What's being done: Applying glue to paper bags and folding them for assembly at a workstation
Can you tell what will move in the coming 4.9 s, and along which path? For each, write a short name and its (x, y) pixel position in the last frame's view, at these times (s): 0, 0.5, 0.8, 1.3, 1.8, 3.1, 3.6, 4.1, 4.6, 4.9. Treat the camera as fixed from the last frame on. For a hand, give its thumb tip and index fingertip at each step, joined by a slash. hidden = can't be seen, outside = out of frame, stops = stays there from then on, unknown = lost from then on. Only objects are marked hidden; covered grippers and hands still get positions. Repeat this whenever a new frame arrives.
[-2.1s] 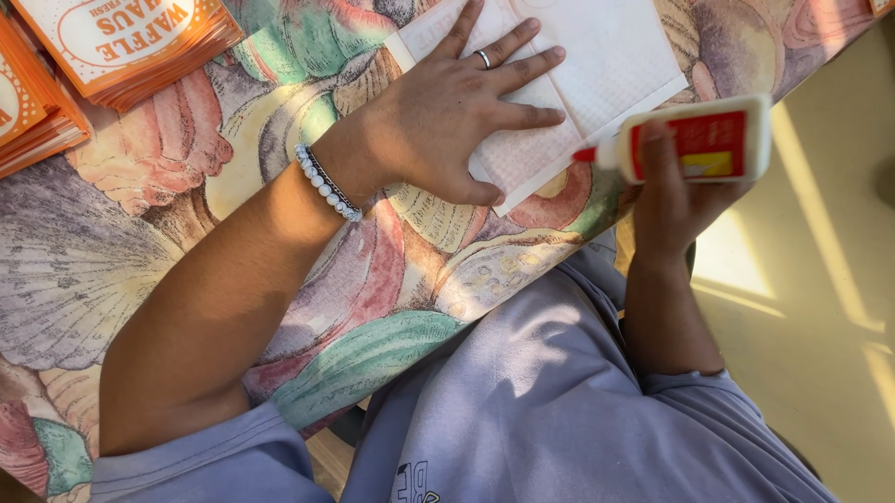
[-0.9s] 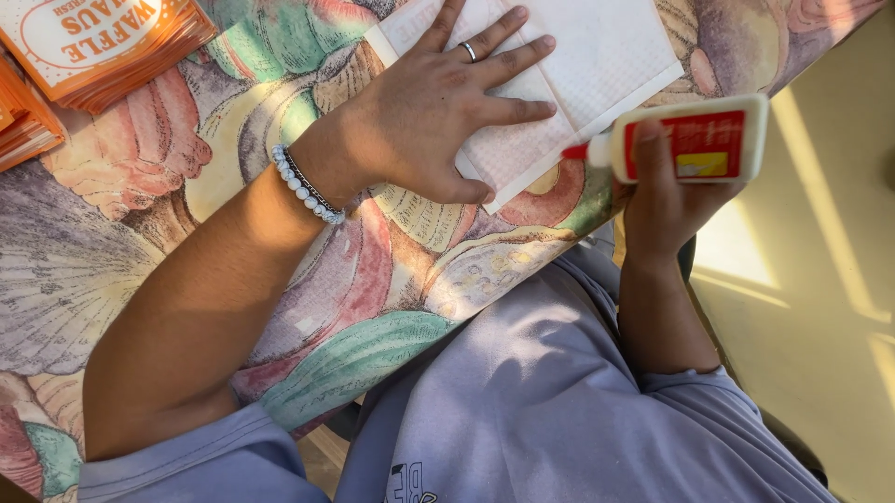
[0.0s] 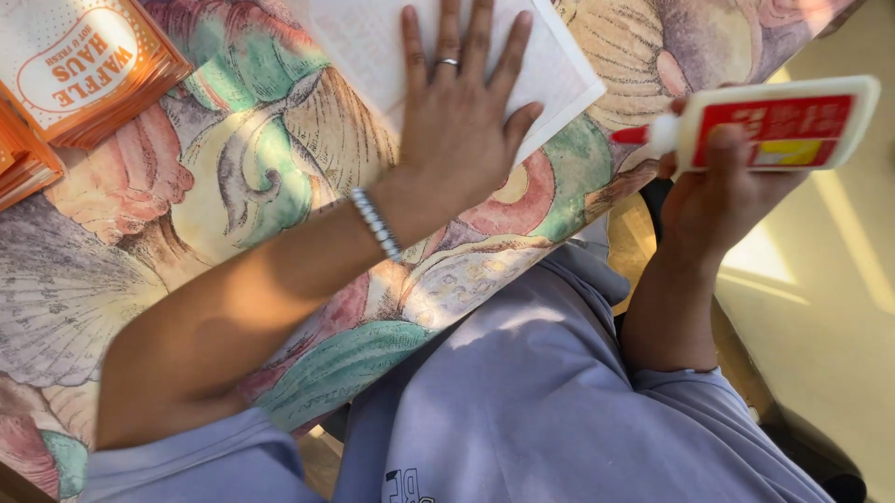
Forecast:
white glue bottle with red nozzle: (762, 129) (552, 189) (543, 184) (529, 182) (542, 158) (650, 86) (698, 47) (722, 14) stops
orange and white Waffle Haus paper bag: (454, 42) (456, 68) (450, 69) (449, 70) (450, 69) (454, 72) (449, 70) (468, 95) (484, 110) (517, 148)
left hand: (547, 103)/(529, 11) (481, 178)/(488, 112) (474, 183)/(485, 113) (473, 186)/(485, 114) (469, 183)/(485, 113) (470, 184)/(485, 111) (470, 185)/(484, 113) (464, 214)/(494, 171) (480, 229)/(503, 203) (494, 259)/(487, 224)
right hand: (726, 121)/(745, 104) (520, 179)/(548, 158) (548, 160)/(576, 149) (545, 159)/(573, 155) (569, 133)/(631, 90) (662, 62)/(729, 63) (730, 11)/(727, 8) outside (507, 56)/outside (542, 88)/outside

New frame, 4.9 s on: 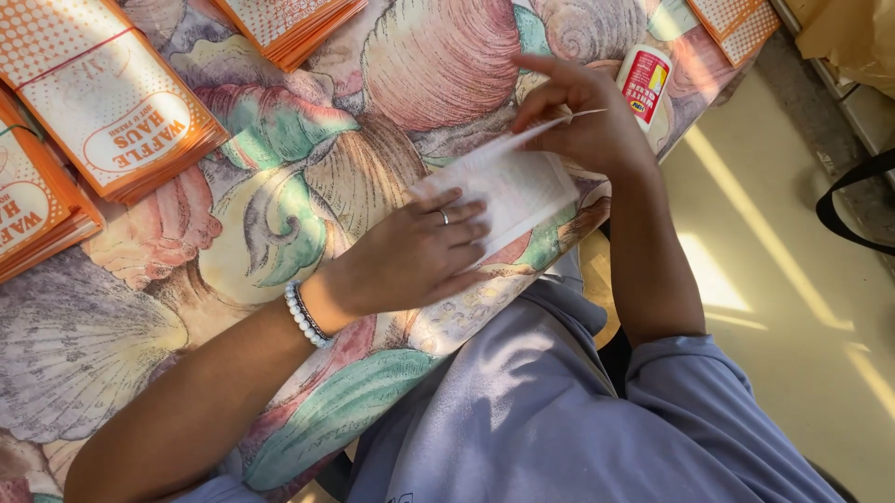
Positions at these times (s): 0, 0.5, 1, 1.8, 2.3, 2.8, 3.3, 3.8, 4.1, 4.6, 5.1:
orange and white Waffle Haus paper bag: (501, 189) (468, 263) (481, 201) (496, 189) (511, 171) (495, 194) (487, 195) (493, 197) (501, 228) (493, 233) (482, 252)
left hand: (492, 277)/(482, 250) (452, 190)/(481, 235) (444, 190)/(460, 183) (458, 205)/(466, 167) (468, 231)/(471, 215) (458, 173)/(464, 142) (448, 170)/(458, 150) (446, 170)/(456, 156) (449, 173)/(454, 160) (445, 166)/(453, 150) (432, 154)/(438, 152)
right hand: (515, 145)/(510, 61) (468, 202)/(467, 187) (663, 101)/(603, 23) (516, 147)/(583, 51) (520, 139)/(617, 16) (532, 158)/(650, 42) (548, 173)/(578, 177) (557, 167)/(644, 82) (540, 179)/(652, 53) (521, 162)/(585, 49) (498, 133)/(545, 44)

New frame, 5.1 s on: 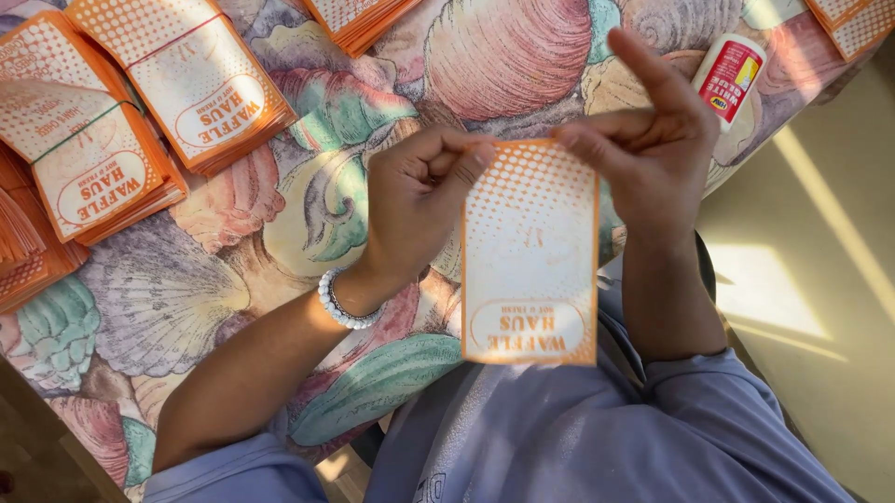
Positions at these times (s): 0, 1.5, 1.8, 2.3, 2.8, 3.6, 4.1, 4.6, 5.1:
orange and white Waffle Haus paper bag: (530, 251) (536, 175) (540, 180) (543, 174) (532, 178) (532, 180) (537, 176) stops
left hand: (487, 150)/(494, 147) (457, 140)/(456, 137) (454, 133)/(458, 154) (477, 209)/(490, 163) (483, 253)/(479, 183) (460, 270)/(488, 237) (430, 225)/(483, 195) (449, 253)/(478, 205) (459, 241)/(461, 219)
right hand: (558, 130)/(620, 36) (625, 127)/(715, 51) (628, 119)/(712, 45) (575, 103)/(575, 70) (546, 154)/(524, 135) (590, 141)/(550, 92) (590, 141)/(556, 93) (511, 180)/(499, 141) (612, 114)/(614, 98)

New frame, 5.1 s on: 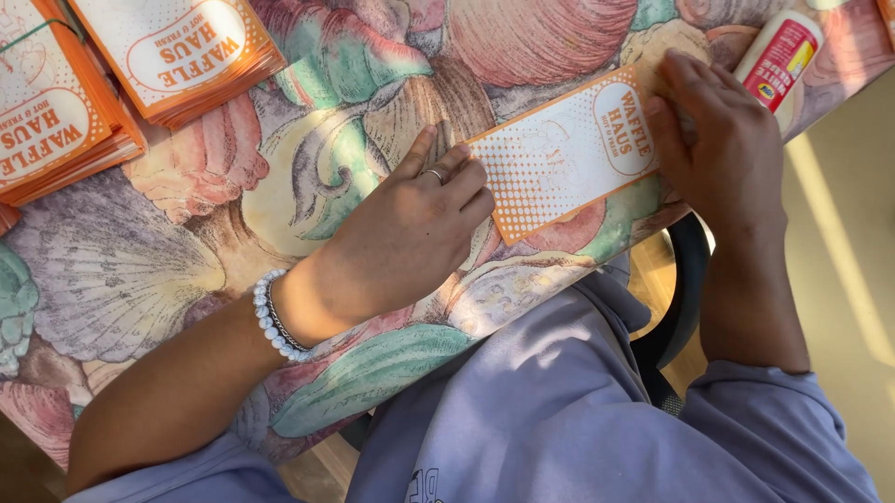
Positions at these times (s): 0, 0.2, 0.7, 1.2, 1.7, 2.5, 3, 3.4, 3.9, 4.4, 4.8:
orange and white Waffle Haus paper bag: (562, 154) (564, 155) (576, 158) (589, 148) (643, 57) (589, 103) (537, 122) (524, 124) (540, 122) (676, 16) outside
left hand: (472, 228)/(476, 203) (485, 224)/(482, 199) (505, 231)/(489, 195) (500, 164)/(488, 165) outside (488, 3)/outside (475, 36)/outside (494, 62)/outside (511, 93)/outside (564, 17)/(553, 18) (755, 6)/(733, 12)
right hand: (658, 95)/(662, 76) (650, 125)/(665, 90) (652, 123)/(697, 66) (698, 116)/(750, 101) (714, 111)/(795, 123) (564, 233)/(599, 138) (506, 249)/(518, 170) (473, 251)/(504, 138) (494, 255)/(520, 196) (854, 116)/outside outside

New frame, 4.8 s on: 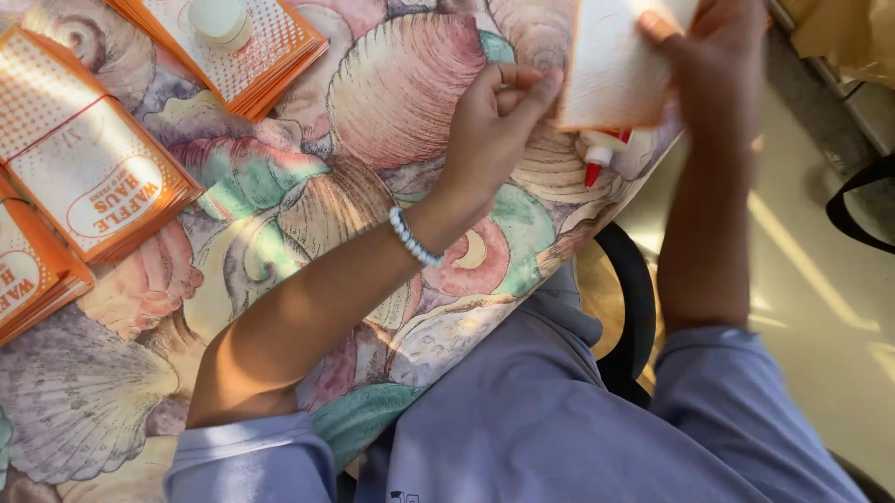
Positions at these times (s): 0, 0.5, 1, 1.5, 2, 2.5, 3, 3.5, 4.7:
orange and white Waffle Haus paper bag: (622, 56) outside outside hidden hidden hidden hidden hidden hidden
small stack of orange and white paper bags: (696, 27) (692, 8) outside (594, 15) (420, 56) (430, 73) (425, 85) (422, 86) (435, 84)
left hand: (554, 86)/(547, 89) (525, 59)/(518, 56) (533, 67)/(520, 53) (534, 70)/(519, 54) (409, 53)/(420, 46) (379, 87)/(379, 79) (384, 97)/(371, 82) (377, 86)/(338, 84) (411, 118)/(406, 98)
right hand: (638, 23)/(697, 40) (655, 43)/outside (673, 7)/outside outside (446, 75)/outside (449, 89)/(465, 41) (465, 70)/(478, 35) (477, 53)/(496, 15) (456, 121)/(476, 59)

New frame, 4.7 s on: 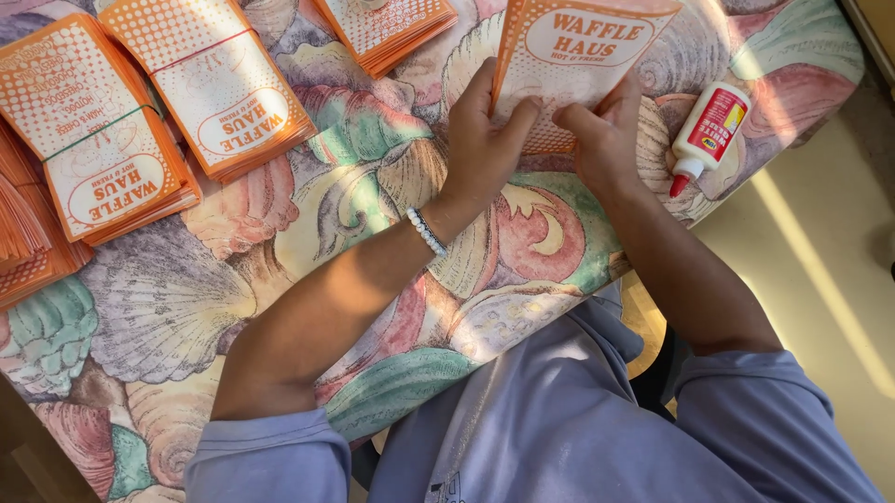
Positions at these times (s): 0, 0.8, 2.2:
small stack of orange and white paper bags: (573, 67) (508, 54) (550, 82)
left hand: (537, 97)/(535, 78) (503, 42)/(473, 6) (519, 65)/(509, 14)
right hand: (560, 113)/(595, 58) (565, 123)/(558, 110) (581, 103)/(600, 65)

